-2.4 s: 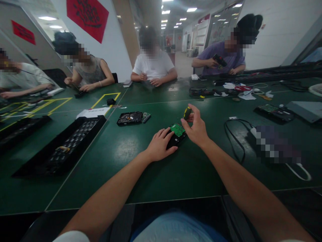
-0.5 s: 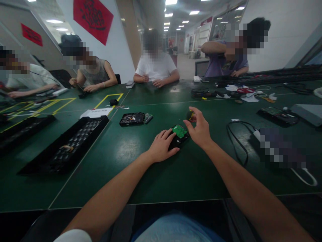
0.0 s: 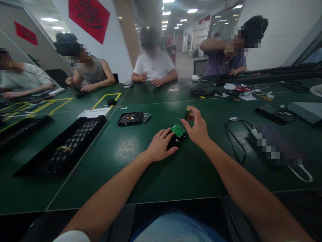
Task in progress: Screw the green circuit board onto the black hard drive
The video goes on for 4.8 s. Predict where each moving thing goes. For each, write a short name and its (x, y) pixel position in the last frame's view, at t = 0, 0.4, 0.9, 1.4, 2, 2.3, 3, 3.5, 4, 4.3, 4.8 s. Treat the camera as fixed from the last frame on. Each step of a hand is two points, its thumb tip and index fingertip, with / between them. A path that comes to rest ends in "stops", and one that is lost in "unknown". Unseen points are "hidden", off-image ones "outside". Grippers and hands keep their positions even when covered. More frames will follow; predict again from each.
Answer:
left hand: (177, 148)/(175, 132) (177, 148)/(175, 132) (177, 148)/(175, 132) (176, 148)/(175, 133) (178, 145)/(177, 131) (177, 143)/(178, 130) stops
right hand: (183, 120)/(187, 106) (186, 119)/(186, 105) (188, 117)/(186, 105) (188, 117)/(187, 106) (184, 109)/(184, 108) (184, 106)/(185, 109) (187, 106)/(183, 108) (189, 107)/(190, 107) (187, 106)/(189, 108) stops

